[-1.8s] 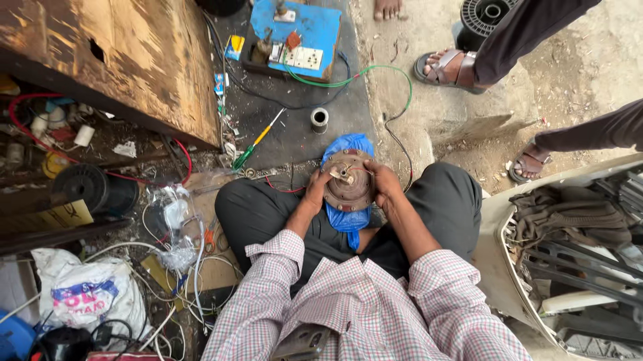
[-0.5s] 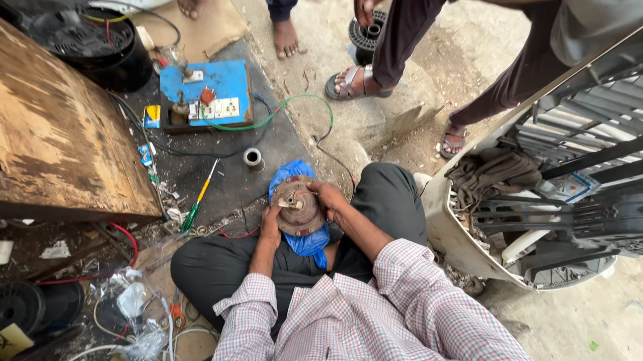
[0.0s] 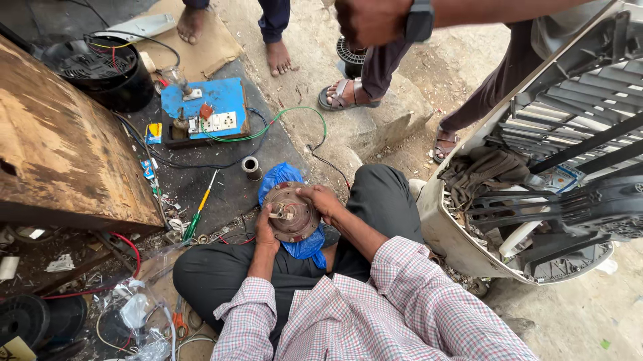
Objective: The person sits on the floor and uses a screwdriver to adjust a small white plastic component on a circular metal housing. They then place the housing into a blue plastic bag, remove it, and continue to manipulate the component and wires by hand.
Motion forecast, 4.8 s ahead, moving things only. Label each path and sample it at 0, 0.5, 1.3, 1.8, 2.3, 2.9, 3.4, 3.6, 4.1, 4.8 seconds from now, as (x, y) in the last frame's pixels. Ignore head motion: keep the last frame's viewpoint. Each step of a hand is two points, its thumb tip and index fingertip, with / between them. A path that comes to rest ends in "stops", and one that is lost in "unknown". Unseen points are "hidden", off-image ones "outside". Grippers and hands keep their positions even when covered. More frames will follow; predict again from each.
round brown metal fan motor housing: (291, 213) (291, 204) (288, 213) (290, 214) (288, 212) (284, 209) (305, 185) (350, 168) (406, 153) (407, 149)
blue plastic bag: (301, 244) (303, 233) (292, 246) (296, 247) (296, 245) (270, 209) (270, 213) (270, 213) (278, 214) (294, 222)
left hand: (268, 197)/(276, 192) (279, 195)/(275, 183) (247, 195)/(268, 186) (253, 199)/(272, 189) (250, 201)/(270, 190) (243, 200)/(255, 192) (251, 204)/(264, 195) (250, 207)/(263, 197) (269, 210)/(280, 198) (287, 224)/(285, 210)
right hand: (295, 189)/(297, 199) (293, 171)/(287, 177) (292, 180)/(287, 196) (295, 184)/(289, 197) (296, 183)/(292, 196) (296, 175)/(284, 192) (321, 158)/(307, 159) (365, 148)/(347, 148) (429, 148)/(395, 137) (429, 147)/(396, 136)

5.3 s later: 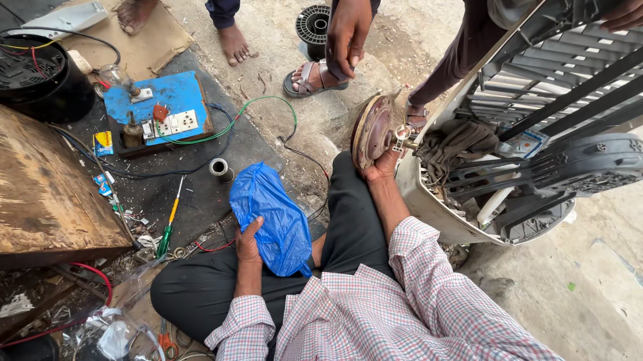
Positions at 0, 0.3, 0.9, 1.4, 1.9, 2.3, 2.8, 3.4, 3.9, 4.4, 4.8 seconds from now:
round brown metal fan motor housing: (376, 131) (371, 132) (364, 130) (365, 123) (358, 120) (349, 112) (336, 101) (318, 85) stops
blue plastic bag: (271, 219) (278, 216) (277, 218) (277, 221) (276, 224) (275, 220) (307, 204) (391, 84) (356, 101) (368, 112) (369, 128)
left hand: (259, 220)/(253, 205) (268, 217)/(266, 207) (265, 221)/(264, 209) (265, 222)/(265, 211) (263, 226)/(263, 215) (263, 227)/(262, 211) (251, 223)/(254, 217) (267, 215)/(269, 212) (264, 214)/(266, 211) (269, 221)/(268, 214) (266, 172)/(283, 159)
right hand: (395, 125)/(375, 114) (404, 126)/(377, 113) (396, 131)/(376, 118) (397, 133)/(374, 122) (399, 123)/(376, 108) (358, 145)/(327, 151) (315, 193)/(309, 191) (392, 97)/(402, 80) (376, 105)/(367, 93) (384, 114)/(373, 97) (384, 115)/(369, 104)

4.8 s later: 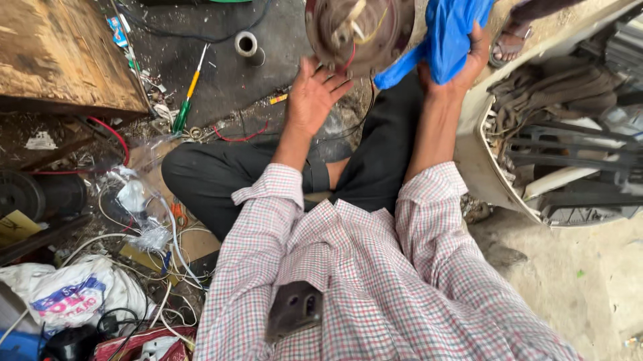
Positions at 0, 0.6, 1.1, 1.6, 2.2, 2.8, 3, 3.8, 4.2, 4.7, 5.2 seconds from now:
round brown metal fan motor housing: (359, 28) (331, 75) (294, 94) (291, 93) (290, 95) (269, 102) (269, 102) (269, 102) (269, 102) (279, 107) (283, 96)
blue plastic bag: (451, 36) (459, 26) (387, 37) (371, 48) (357, 66) (264, 120) (213, 108) (226, 104) (227, 105) (209, 97) (209, 97)
left hand: (301, 64)/(327, 50) (299, 100)/(305, 82) (281, 107)/(281, 97) (279, 103)/(283, 95) (292, 117)/(281, 107) (262, 116)/(249, 100) (217, 111)/(197, 100) (233, 98)/(199, 85) (233, 93)/(189, 82) (279, 119)/(278, 93) (306, 99)/(279, 70)
right hand: (480, 21)/outside (481, 20)/outside (412, 15)/(411, 11) (407, 15)/(393, 9) (387, 26)/(383, 20) (328, 84)/(327, 62) (330, 113)/(332, 84) (315, 140)/(320, 95) (310, 118)/(330, 65) (328, 127)/(321, 92) (324, 108)/(328, 98)

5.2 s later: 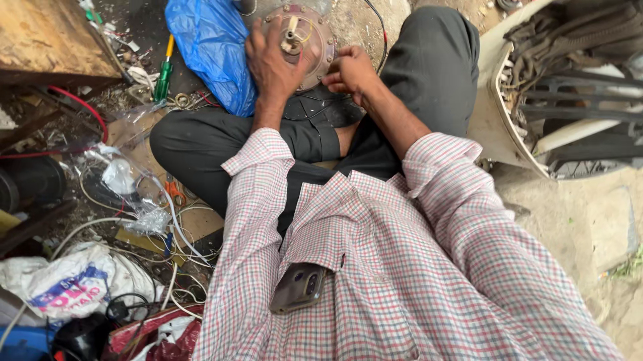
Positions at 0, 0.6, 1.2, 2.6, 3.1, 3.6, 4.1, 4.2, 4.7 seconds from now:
round brown metal fan motor housing: (294, 48) (274, 56) (271, 45) (291, 42) stops
left hand: (308, 52)/(275, 16) (276, 44)/(308, 26) (272, 39)/(295, 18) (276, 29)/(280, 19) (306, 44)/(284, 12) (284, 56)/(251, 20) (207, 91)/(239, 42) (204, 62)/(202, 17) (327, 104)/(332, 104)
right hand: (329, 62)/(332, 49) (325, 91)/(343, 41) (325, 87)/(311, 25) (334, 115)/(337, 88) (338, 100)/(344, 61) (324, 142)/(315, 104) (367, 26)/outside outside (329, 97)/(269, 78)

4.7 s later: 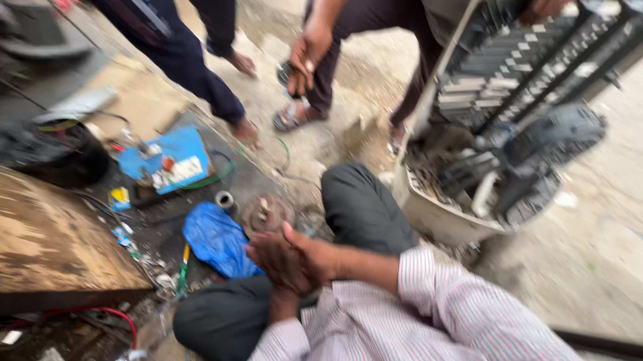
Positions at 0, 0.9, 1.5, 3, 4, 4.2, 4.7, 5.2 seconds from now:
blue plastic bag: (219, 240) (219, 240) (219, 240) (231, 262) (279, 320) (274, 311) (279, 321) (271, 320)
left hand: (298, 244)/(296, 237) (211, 247)/(217, 243) (233, 241)/(226, 240) (201, 254)/(196, 254) (258, 334)/(254, 321) (271, 346)/(253, 323) (253, 353)/(252, 333) (223, 344)/(223, 347)
right hand: (287, 226)/(251, 236) (321, 333)/(308, 306) (321, 320)/(314, 296) (296, 293)/(280, 260) (292, 311)/(284, 307) (291, 314)/(280, 308) (321, 304)/(310, 303) (323, 304)/(312, 298)

